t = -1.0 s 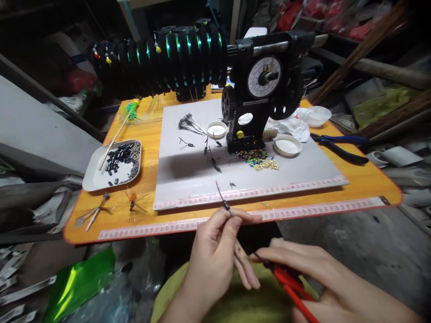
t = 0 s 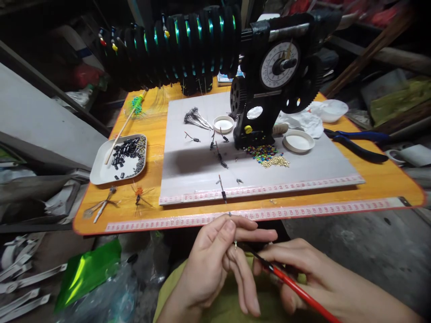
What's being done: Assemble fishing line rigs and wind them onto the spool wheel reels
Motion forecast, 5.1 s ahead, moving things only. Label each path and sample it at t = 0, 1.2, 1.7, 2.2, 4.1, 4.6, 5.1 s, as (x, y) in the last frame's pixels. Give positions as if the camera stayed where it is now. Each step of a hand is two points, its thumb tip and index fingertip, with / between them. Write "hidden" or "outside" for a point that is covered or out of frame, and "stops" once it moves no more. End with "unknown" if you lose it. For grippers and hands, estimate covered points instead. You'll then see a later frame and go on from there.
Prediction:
red-handled scissors: (291, 284) (289, 281) (342, 219) (382, 172) stops
fishing line rig with black sleeve and small fittings: (224, 195) (231, 198) (226, 199) (229, 203) (202, 208) (209, 197) (217, 185)
left hand: (231, 217)/(255, 230) (240, 223)/(260, 238) (234, 218)/(261, 233) (245, 230)/(265, 243) (192, 258)/(206, 265) (109, 171)/(118, 172) (107, 164)/(109, 163)
right hand: (272, 287)/(251, 265) (266, 303)/(256, 290) unknown

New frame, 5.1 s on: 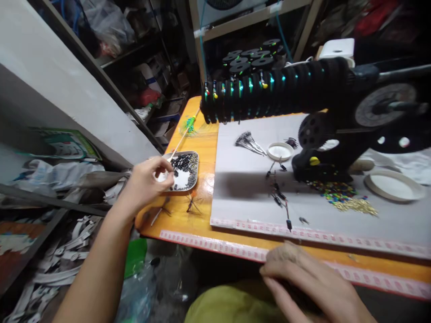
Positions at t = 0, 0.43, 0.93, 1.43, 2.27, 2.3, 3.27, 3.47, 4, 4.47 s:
fishing line rig with black sleeve and small fittings: (289, 224) (277, 217) (276, 223) (275, 222) (276, 215) (277, 213) (274, 206) (273, 204) (274, 206) (276, 208)
left hand: (172, 177)/(174, 177) (265, 275)/(263, 277) (270, 286)/(272, 288) (274, 288)/(274, 290) (283, 298)/(288, 301) (281, 294)/(290, 299) unknown
right hand: (278, 274)/(269, 281) (289, 298)/(298, 317) (296, 309)/outside (301, 312)/outside (289, 295)/(282, 301) (289, 295)/(283, 301) (339, 236)/(335, 208) (344, 235)/(337, 212) (331, 245)/(328, 230) (334, 284)/(334, 292)

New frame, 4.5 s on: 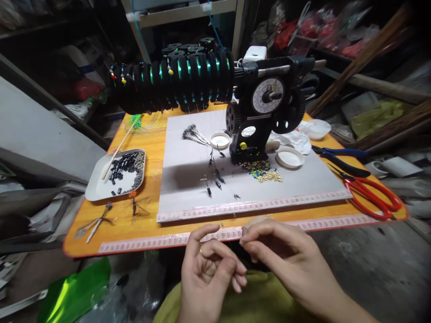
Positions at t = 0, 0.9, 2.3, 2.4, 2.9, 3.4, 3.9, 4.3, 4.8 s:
fishing line rig with black sleeve and small fittings: (209, 191) (210, 194) (219, 212) (217, 211) (217, 213) (219, 207) (234, 212) (222, 218) (208, 214)
left hand: (235, 255)/(217, 228) (235, 269)/(217, 241) (236, 271)/(221, 246) (235, 272)/(221, 247) (238, 276)/(233, 251) (218, 255)/(213, 252) (242, 256)/(254, 242) (239, 250)/(254, 246) (222, 237)/(227, 242)
right hand: (246, 241)/(246, 247) (236, 273)/(246, 273) (241, 259)/(255, 259) (241, 258)/(255, 258) (239, 258)/(255, 257) (248, 250)/(242, 242) (265, 257)/(270, 258) (259, 244)/(267, 235) (254, 239)/(245, 243)

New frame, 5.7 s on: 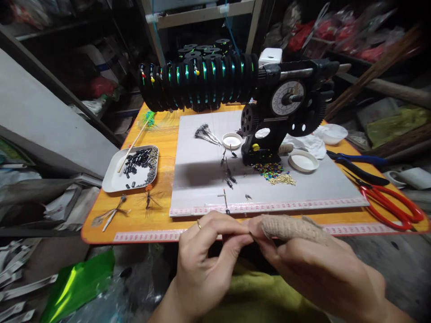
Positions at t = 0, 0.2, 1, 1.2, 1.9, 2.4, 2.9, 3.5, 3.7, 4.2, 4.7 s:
fishing line rig with black sleeve and small fittings: (228, 212) (227, 209) (220, 209) (219, 205) (223, 205) (218, 209) (223, 204) (225, 205) (231, 206) (218, 207) (223, 197)
left hand: (244, 236)/(250, 238) (238, 225)/(241, 231) (239, 234)/(249, 231) (236, 229)/(239, 232) (234, 220)/(232, 225) (229, 233)/(232, 231) (234, 236)/(240, 234) (239, 237)/(242, 239) (239, 237)/(242, 239) (227, 247)/(235, 238) (222, 226)/(228, 228)

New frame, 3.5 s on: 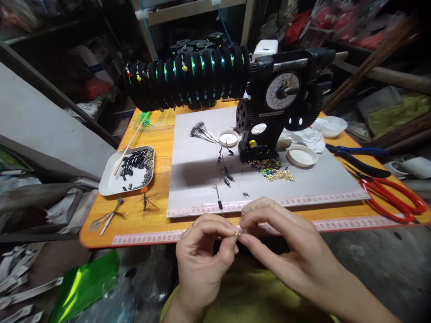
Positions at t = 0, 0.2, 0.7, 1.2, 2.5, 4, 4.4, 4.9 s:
fishing line rig with black sleeve and small fittings: (220, 205) (226, 206) (215, 207) (219, 196) (228, 183) (228, 183) (230, 184) (240, 204)
left hand: (236, 237)/(238, 239) (236, 237)/(237, 239) (225, 247)/(231, 238) (219, 226)/(225, 228) (219, 206)/(223, 208) (219, 207)/(223, 208) (220, 215)/(227, 215) (244, 240)/(255, 238)
right hand: (245, 236)/(241, 233) (250, 236)/(237, 234) (250, 237)/(245, 240) (246, 226)/(241, 231) (258, 207)/(253, 203) (257, 205)/(254, 203) (262, 210)/(259, 208) (272, 241)/(272, 247)

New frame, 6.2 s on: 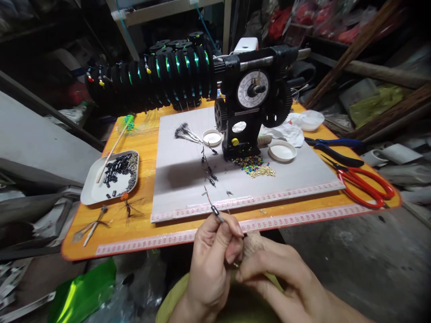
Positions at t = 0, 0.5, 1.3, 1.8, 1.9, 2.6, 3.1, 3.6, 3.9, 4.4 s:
red-handled scissors: (362, 184) (362, 184) (362, 184) (362, 184) (362, 184) (362, 184) (359, 184) (320, 293) (281, 297) (326, 284)
fishing line rig with black sleeve and small fittings: (215, 211) (208, 206) (226, 195) (226, 200) (211, 209) (223, 199) (223, 202) (205, 205) stops
left hand: (233, 221)/(238, 238) (224, 217)/(237, 225) (243, 246)/(253, 251) (235, 259)/(245, 270) (235, 265)/(245, 275) (230, 243)/(238, 250) (247, 241)/(243, 243) (223, 233)/(233, 243) (218, 242)/(229, 251) (219, 240)/(228, 248)
right hand: (253, 271)/(244, 295) (265, 268)/(253, 283) (258, 260)/(257, 270) (267, 259)/(265, 274) (257, 271)/(263, 290) (266, 280)/(259, 293) (369, 185)/(364, 170) (306, 296)/(287, 247) (260, 314)/(240, 281) (279, 292)/(265, 263)

